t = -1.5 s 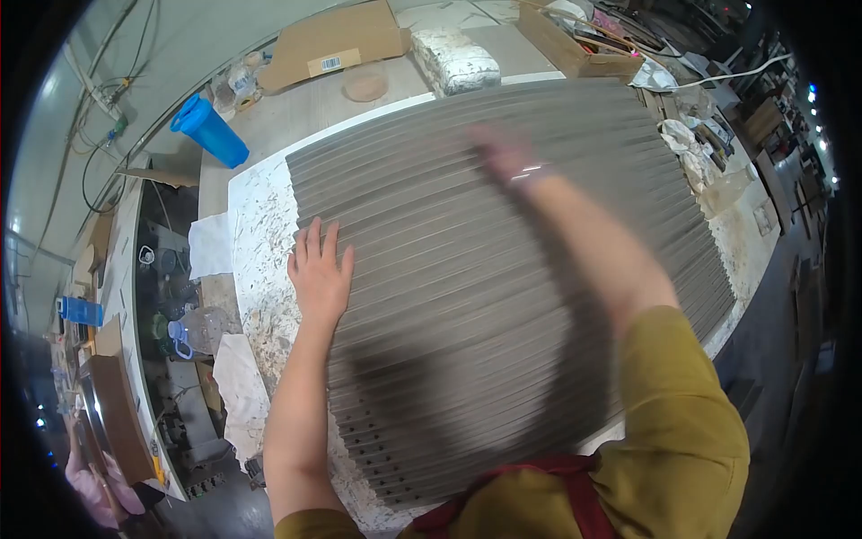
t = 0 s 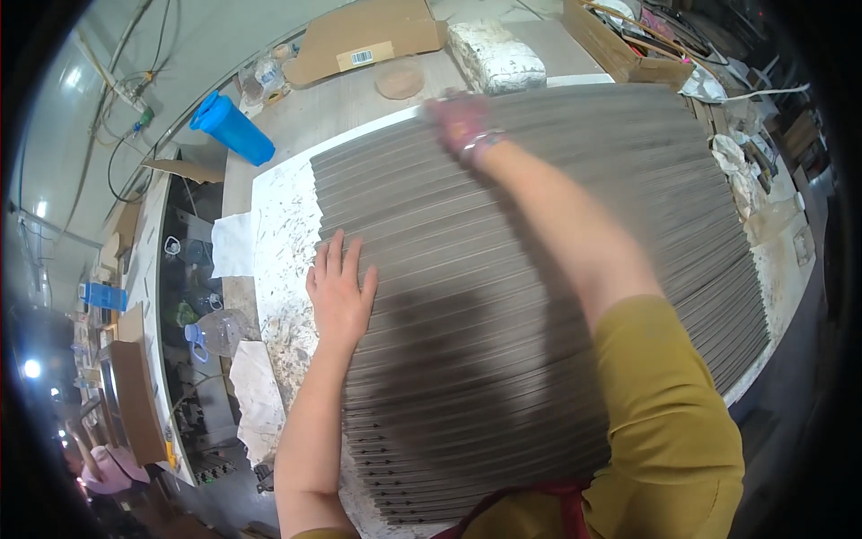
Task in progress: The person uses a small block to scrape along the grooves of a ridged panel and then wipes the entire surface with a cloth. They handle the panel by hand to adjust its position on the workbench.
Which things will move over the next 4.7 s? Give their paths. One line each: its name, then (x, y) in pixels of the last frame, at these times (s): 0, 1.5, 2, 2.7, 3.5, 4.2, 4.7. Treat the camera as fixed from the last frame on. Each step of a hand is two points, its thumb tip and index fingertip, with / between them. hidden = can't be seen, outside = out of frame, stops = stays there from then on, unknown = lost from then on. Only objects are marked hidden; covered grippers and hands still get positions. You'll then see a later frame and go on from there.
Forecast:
small gray block: (431, 109) (378, 140) (528, 104) (521, 89) (526, 189) (583, 97) (362, 124)
left hand: (370, 271)/(356, 242) (370, 269)/(357, 239) (364, 146)/(346, 120) (370, 151)/(352, 139) (517, 207)/(518, 172) (582, 108)/(577, 95) (391, 130)/(380, 114)
right hand: (443, 113)/(439, 108) (407, 145)/(400, 124) (534, 115)/(535, 91) (539, 102)/(538, 89) (552, 200)/(544, 153) (604, 218)/(604, 183) (607, 215)/(607, 182)

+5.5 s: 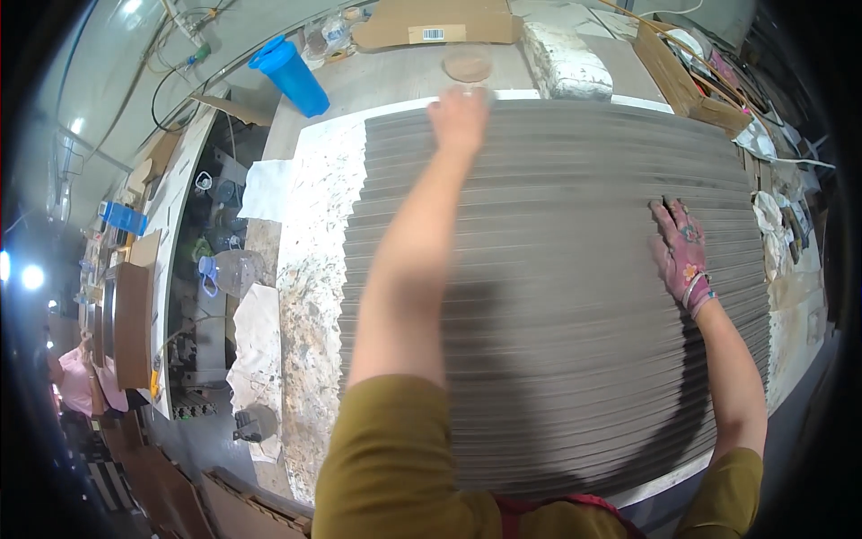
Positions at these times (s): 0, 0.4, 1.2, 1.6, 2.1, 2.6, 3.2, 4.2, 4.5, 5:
small gray block: (478, 96) (455, 111) (466, 93) (579, 117) (513, 125) (601, 142) (424, 139) (591, 126) (542, 150) (596, 171)
left hand: (465, 108)/(460, 96) (432, 122)/(428, 107) (474, 109)/(467, 90) (575, 128)/(574, 113) (503, 138)/(499, 121) (583, 163)/(584, 139) (418, 156)/(412, 134) (581, 149)/(575, 123) (531, 166)/(529, 148) (577, 192)/(578, 165)

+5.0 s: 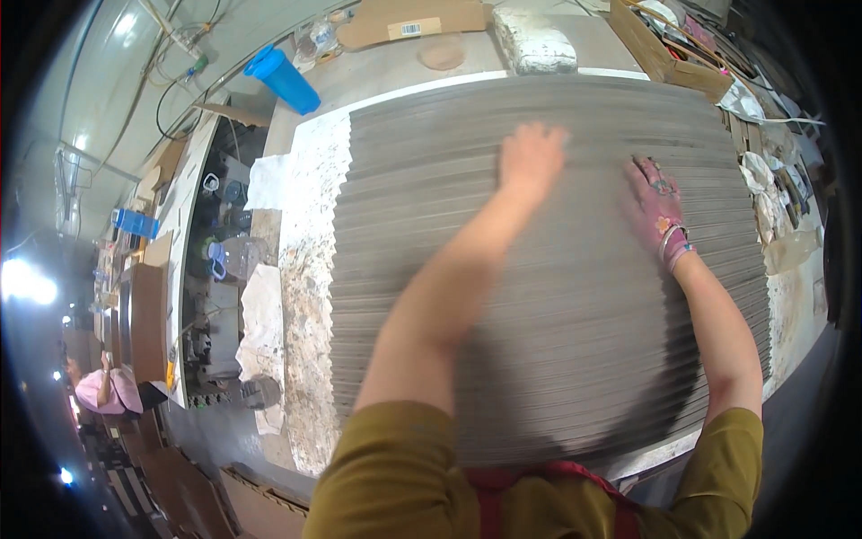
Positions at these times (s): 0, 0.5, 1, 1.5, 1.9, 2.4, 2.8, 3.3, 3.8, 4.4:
small gray block: (562, 137) (528, 150) (419, 141) (384, 156) (324, 199) (315, 208) (448, 178) (516, 181) (546, 190) (465, 195)
left hand: (545, 159)/(544, 134) (512, 167)/(507, 141) (415, 162)/(408, 138) (396, 177)/(386, 155) (332, 208)/(320, 198) (337, 204)/(325, 198) (440, 201)/(429, 180) (498, 203)/(491, 180) (531, 211)/(524, 194) (443, 216)/(436, 204)
right hand: (625, 198)/(628, 166) (625, 196)/(626, 163) (625, 196)/(630, 164) (621, 195)/(626, 164) (624, 194)/(626, 163) (625, 194)/(627, 162) (626, 193)/(629, 163) (635, 212)/(639, 175) (622, 244)/(628, 208) (622, 245)/(628, 210)

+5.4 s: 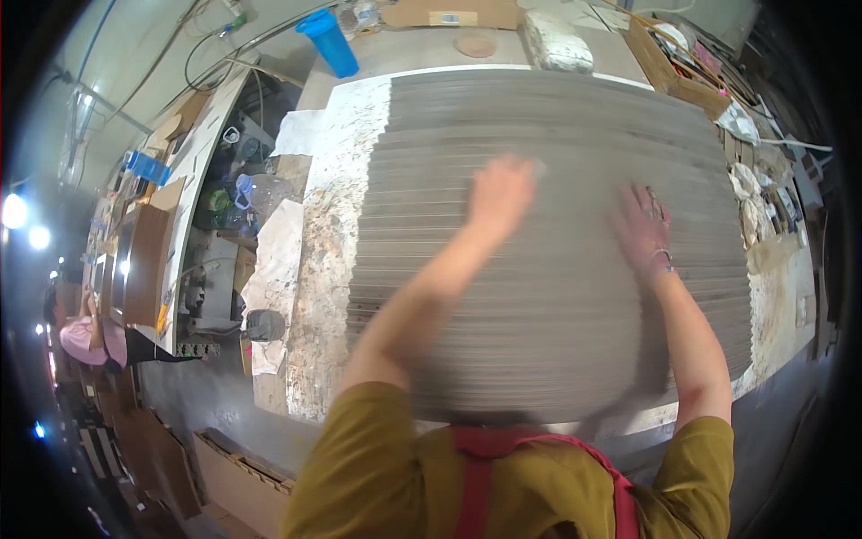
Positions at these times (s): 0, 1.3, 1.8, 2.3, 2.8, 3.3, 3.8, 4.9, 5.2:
small gray block: (536, 168) (526, 175) (545, 157) (494, 174) (338, 216) (383, 391) (333, 364) (265, 307) (268, 309)
left hand: (510, 180)/(506, 161) (513, 193)/(507, 176) (535, 169)/(525, 151) (483, 193)/(471, 175) (342, 223)/(331, 207) (377, 405)/(377, 359) (259, 348)/(258, 338) (234, 321)/(234, 333) (230, 322)/(232, 334)
right hand: (619, 219)/(627, 191) (617, 219)/(626, 191) (617, 219)/(628, 190) (617, 219)/(628, 192) (613, 213)/(624, 187) (472, 333)/(459, 337) (348, 369)/(334, 374) (276, 316)/(270, 296) (278, 319)/(276, 300)

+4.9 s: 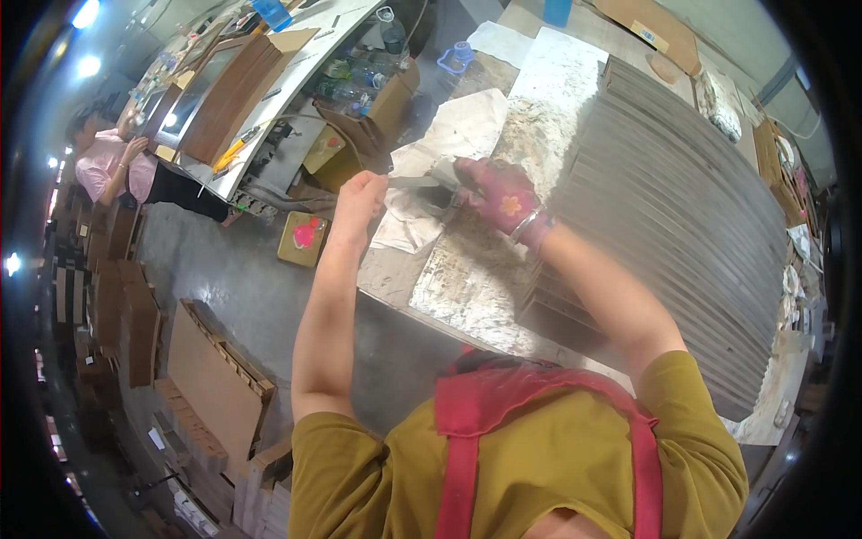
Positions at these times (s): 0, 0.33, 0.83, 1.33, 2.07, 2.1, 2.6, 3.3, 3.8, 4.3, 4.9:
small gray block: (448, 177) (449, 180) (458, 189) (467, 184) (456, 203) (457, 203) (458, 199) (655, 222) (612, 286) (587, 300) (646, 316)
thin metal putty blade: (411, 182) (408, 180) (433, 197) (431, 194) (423, 196) (424, 192) (426, 198) hidden hidden hidden hidden
left hand: (386, 177)/(380, 191) (381, 176)/(377, 191) (416, 207)/(415, 218) (412, 212)/(409, 224) (413, 211)/(413, 225) (408, 210)/(408, 224) (408, 219)/(411, 231) (424, 200)/(408, 188) (532, 318)/(524, 280) (528, 316)/(523, 280) (521, 314)/(515, 279)
right hand: (461, 191)/(460, 168) (461, 195)/(463, 175) (475, 184)/(459, 195) (482, 182)/(470, 191) (469, 195)/(457, 202) (471, 196)/(459, 203) (468, 194)/(448, 201) (664, 236)/(646, 232) (604, 304)/(623, 276) (574, 320)/(585, 289) (626, 341)/(651, 320)

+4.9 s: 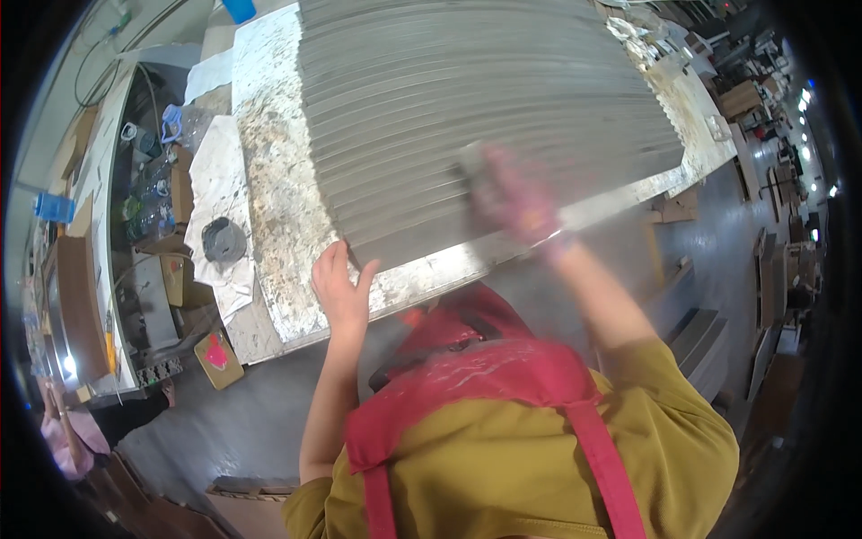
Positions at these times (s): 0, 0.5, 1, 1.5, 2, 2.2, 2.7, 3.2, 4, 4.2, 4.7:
small gray block: (473, 162) (372, 200) (369, 160) (535, 121) (368, 123) (311, 168) (420, 86) (368, 77) (384, 58) (307, 98) (371, 104)
right hand: (478, 198)/(480, 160) (408, 215)/(397, 182) (385, 177)/(381, 158) (517, 140)/(520, 114) (376, 147)/(363, 122) (338, 171)/(322, 152) (415, 106)/(414, 95) (367, 95)/(366, 82) (381, 76)/(379, 64) (327, 103)/(327, 93) (414, 104)/(400, 77)

